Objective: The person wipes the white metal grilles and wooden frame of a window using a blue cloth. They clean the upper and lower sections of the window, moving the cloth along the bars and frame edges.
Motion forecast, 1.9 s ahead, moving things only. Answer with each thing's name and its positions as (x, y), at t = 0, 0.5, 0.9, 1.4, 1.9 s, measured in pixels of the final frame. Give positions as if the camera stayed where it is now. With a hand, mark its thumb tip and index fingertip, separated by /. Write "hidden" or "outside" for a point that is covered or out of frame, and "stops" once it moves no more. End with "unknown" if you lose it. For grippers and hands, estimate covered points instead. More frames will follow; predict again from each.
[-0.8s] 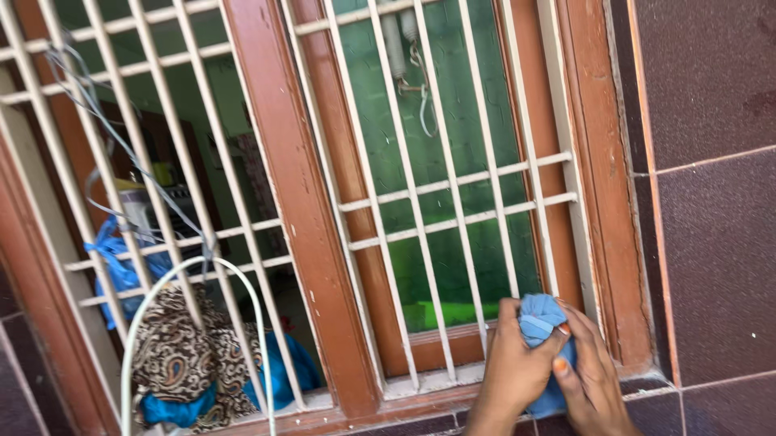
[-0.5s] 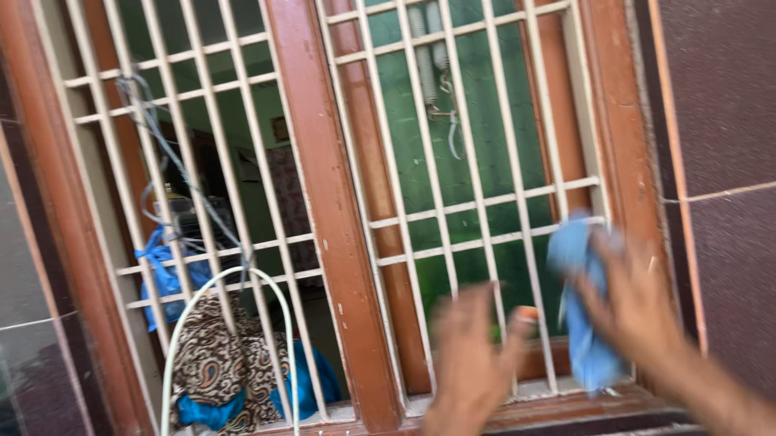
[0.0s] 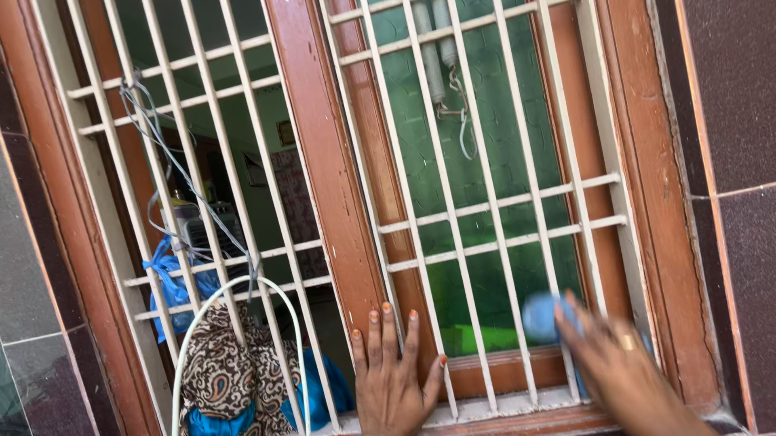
blue cloth: (549, 327) (504, 223) (551, 338) (443, 303) (477, 246)
left hand: (441, 361)/(411, 314) (442, 359)/(401, 314) (440, 363)/(403, 319) (423, 363)/(398, 323) (428, 364)/(396, 325)
right hand: (590, 359)/(557, 313) (501, 207)/(533, 172) (543, 335)/(546, 302) (463, 311)/(450, 284) (488, 247)/(484, 206)

